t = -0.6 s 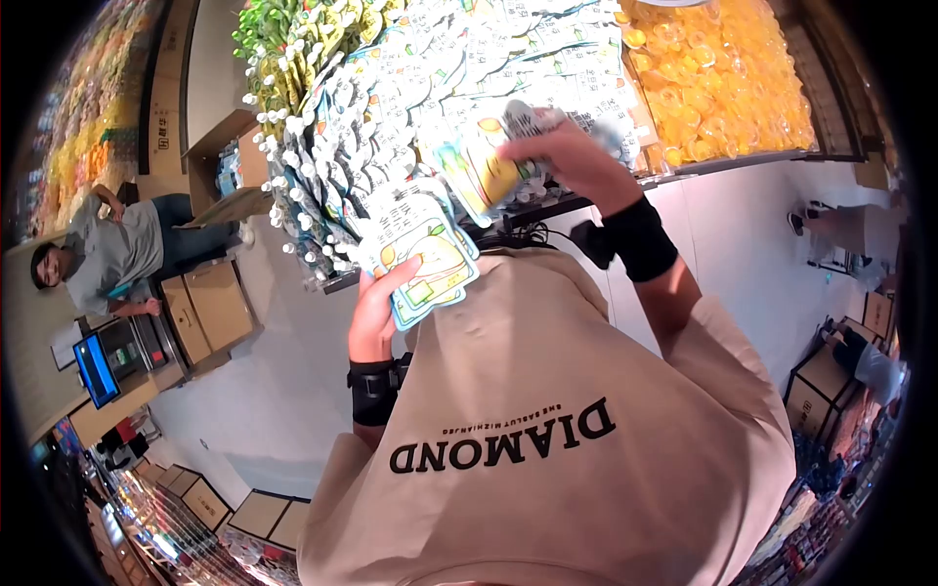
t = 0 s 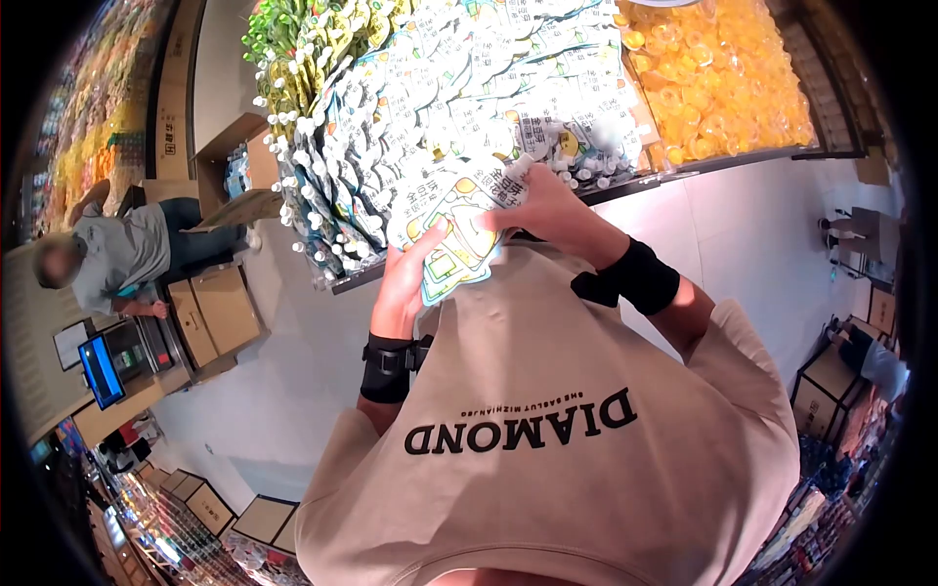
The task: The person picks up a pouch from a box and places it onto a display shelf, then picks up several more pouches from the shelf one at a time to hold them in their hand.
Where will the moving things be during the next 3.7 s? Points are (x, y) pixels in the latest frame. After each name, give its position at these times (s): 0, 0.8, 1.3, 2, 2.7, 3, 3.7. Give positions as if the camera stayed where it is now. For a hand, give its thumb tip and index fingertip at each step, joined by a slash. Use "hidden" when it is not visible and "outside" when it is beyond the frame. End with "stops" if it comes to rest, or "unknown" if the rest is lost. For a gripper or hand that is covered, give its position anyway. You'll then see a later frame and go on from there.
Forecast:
stack of white and yellow drink pouches: (440, 246) (418, 256) (417, 258) (416, 257) (398, 264) (400, 259) (411, 253)
white and yellow drink pouch: (475, 223) (413, 233) (411, 237) (492, 178) (480, 155) (490, 140) (490, 140)
left hand: (445, 221)/(444, 197) (412, 239)/(406, 215) (408, 242)/(406, 219) (407, 247)/(409, 228) (378, 257)/(379, 234) (382, 254)/(380, 231) (393, 245)/(395, 224)
right hand: (483, 217)/(477, 183) (434, 139)/(447, 120) (431, 143)/(429, 117) (504, 159)/(511, 155) (480, 150)/(498, 131) (459, 174)/(464, 155) (446, 189)/(447, 181)

